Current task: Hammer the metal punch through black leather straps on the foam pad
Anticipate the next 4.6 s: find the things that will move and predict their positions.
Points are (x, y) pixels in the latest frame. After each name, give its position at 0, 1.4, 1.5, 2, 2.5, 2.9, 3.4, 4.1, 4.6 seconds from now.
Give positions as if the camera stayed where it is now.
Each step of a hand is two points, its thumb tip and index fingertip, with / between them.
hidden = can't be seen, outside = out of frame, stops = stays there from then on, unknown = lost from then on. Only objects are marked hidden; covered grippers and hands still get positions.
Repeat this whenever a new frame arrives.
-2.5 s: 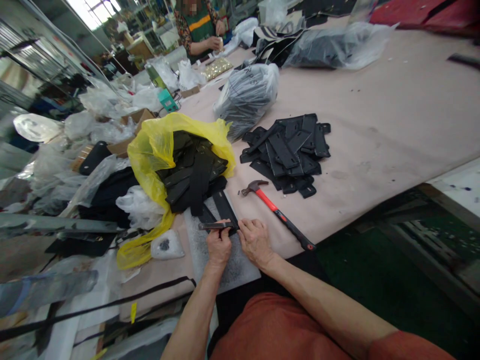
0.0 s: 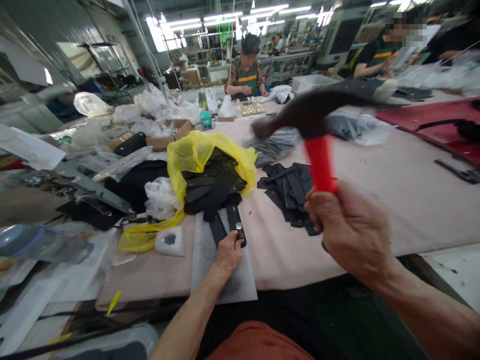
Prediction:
red and black claw hammer: (324, 180) (280, 240) stops
metal punch: (239, 231) (222, 229) stops
black leather strap: (235, 224) (236, 227) (236, 227) (236, 226) (237, 227) (299, 184) stops
left hand: (239, 241)/(242, 239) (232, 234)/(235, 232) stops
right hand: (311, 204)/(308, 215) (250, 243)/(247, 237) (249, 242)/(247, 237) (245, 245)/(244, 237) (246, 243)/(242, 244) (268, 268)/(271, 269) (337, 333)/(341, 345) (261, 237)/(262, 252) (324, 323)/(328, 334)

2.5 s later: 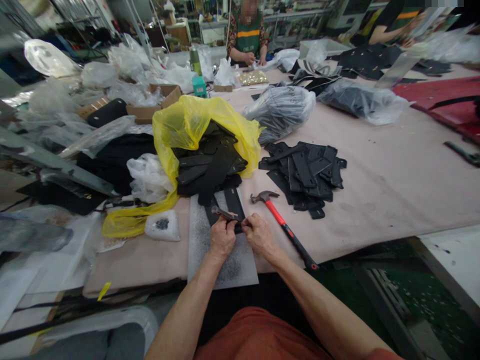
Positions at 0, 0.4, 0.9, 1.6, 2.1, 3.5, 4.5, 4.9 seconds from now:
metal punch: (224, 213) (223, 213) (222, 214) (219, 214) (221, 214) (206, 210) (219, 227) (210, 217)
black leather strap: (235, 209) (305, 164) stops
black leather strap: (212, 211) (212, 211) (212, 211) (212, 211) (212, 211) (218, 221) (243, 235) (242, 237)
left hand: (232, 220)/(237, 216) (232, 220)/(236, 216) (232, 220)/(236, 216) (231, 219)/(234, 216) (231, 220)/(235, 216) (216, 213)/(215, 214) (236, 235)/(236, 232) (223, 221)/(222, 219)
right hand: (246, 226)/(242, 227) (272, 254)/(274, 254) (333, 308)/(335, 318) (266, 221)/(265, 236) (324, 302)/(326, 312) (268, 201)/(267, 197) (247, 238)/(249, 224) (248, 238)/(247, 227)

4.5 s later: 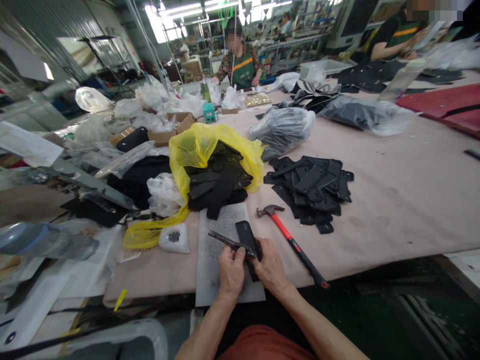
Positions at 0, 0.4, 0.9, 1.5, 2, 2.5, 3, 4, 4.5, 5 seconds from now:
red and black claw hammer: (289, 238) (289, 238) (289, 238) (289, 238) (289, 238) (289, 238) (289, 238) (288, 236) (297, 224) (326, 193)
metal punch: (225, 240) (217, 231) (226, 223) (229, 221) (231, 222) (238, 220) (238, 221) (247, 221) stops
left hand: (242, 248)/(242, 245) (229, 235)/(228, 232) (237, 228)/(236, 225) (238, 226)/(240, 223) (240, 225)/(243, 224) (244, 225)/(247, 224) (245, 225)/(247, 222) (247, 228)/(249, 226) stops
right hand: (252, 252)/(254, 238) (253, 252)/(253, 241) (252, 237)/(250, 229) (252, 235)/(249, 230) (252, 235)/(250, 228) (253, 235)/(250, 228) (253, 235)/(251, 228) (286, 239)/(288, 232) (294, 220)/(296, 230) (307, 212)/(313, 220)

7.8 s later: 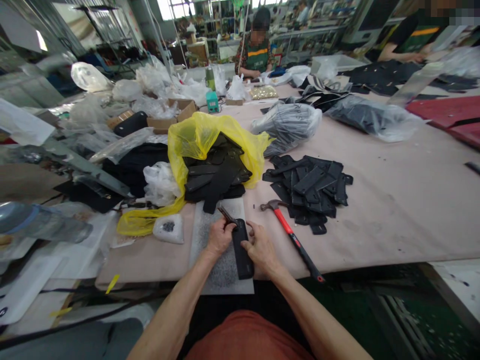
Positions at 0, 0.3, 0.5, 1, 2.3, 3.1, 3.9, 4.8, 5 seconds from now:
red and black claw hammer: (289, 232) (289, 232) (289, 232) (289, 232) (289, 232) (289, 232) (289, 232) (328, 205) (282, 235)
metal punch: (227, 216) (226, 217) (228, 217) (228, 218) (218, 216) (222, 224) (234, 223) (238, 222) (239, 229)
black leather strap: (241, 249) (242, 251) (242, 250) (242, 248) (234, 219) stops
left hand: (232, 223)/(235, 221) (232, 225)/(236, 222) (232, 225)/(236, 222) (232, 225)/(236, 222) (228, 222)/(231, 219) (232, 231)/(235, 226) (236, 231)/(240, 227) stops
right hand: (246, 240)/(247, 223) (245, 226)/(239, 224) (244, 226)/(239, 226) (281, 279)/(279, 272) (237, 225)/(236, 211) (243, 240)/(243, 225) (243, 240)/(242, 226) (309, 225)/(306, 230) (286, 241)/(297, 252)

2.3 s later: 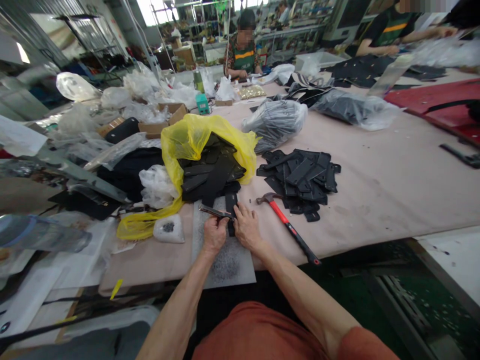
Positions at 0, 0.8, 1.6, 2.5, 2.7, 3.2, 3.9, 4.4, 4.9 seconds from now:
red and black claw hammer: (286, 222) (286, 222) (286, 222) (314, 190) (276, 221) (341, 159) (277, 221) (280, 229) (280, 229)
metal punch: (216, 212) (221, 220) (232, 218) (236, 216) (237, 223) (236, 217) (230, 218) (212, 207) (216, 211)
left hand: (226, 217)/(229, 214) (231, 225)/(234, 221) (235, 225)/(239, 221) (234, 227)/(237, 224) (234, 227)/(237, 224) (234, 227)/(237, 225) (233, 226)/(237, 221) (224, 214)/(227, 214) (225, 217)/(229, 215)
right hand: (236, 220)/(233, 207) (242, 234)/(241, 220) (242, 234)/(240, 220) (298, 208)/(297, 213) (279, 225)/(289, 233) (316, 189)/(310, 200) (269, 222)/(265, 212) (243, 229)/(238, 219) (241, 228)/(238, 221)

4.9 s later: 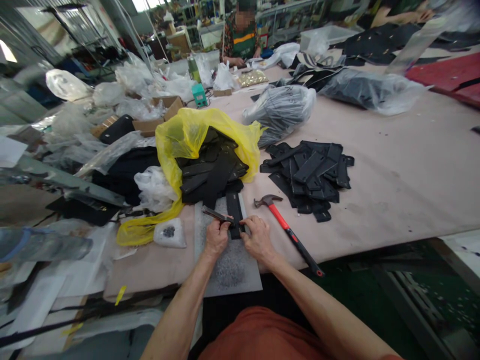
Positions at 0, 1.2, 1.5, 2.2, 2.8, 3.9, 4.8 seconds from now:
metal punch: (217, 215) (209, 217) (209, 216) (207, 215) (217, 221) (223, 215) (236, 214)
black leather strap: (235, 215) (314, 163) stops
black leather strap: hidden (206, 199) (209, 200) (237, 240) (237, 241) (239, 247) (241, 248)
left hand: (227, 221)/(231, 218) (216, 221)/(220, 220) (217, 221)/(219, 220) (218, 219)/(221, 217) (226, 226)/(229, 222) (232, 218)/(234, 215) (237, 220)/(240, 217)
right hand: (245, 233)/(241, 225) (212, 198)/(200, 192) (210, 198)/(206, 197) (251, 251)/(236, 246) (240, 239)/(242, 218) (242, 243)/(243, 221) (286, 228)/(288, 228)

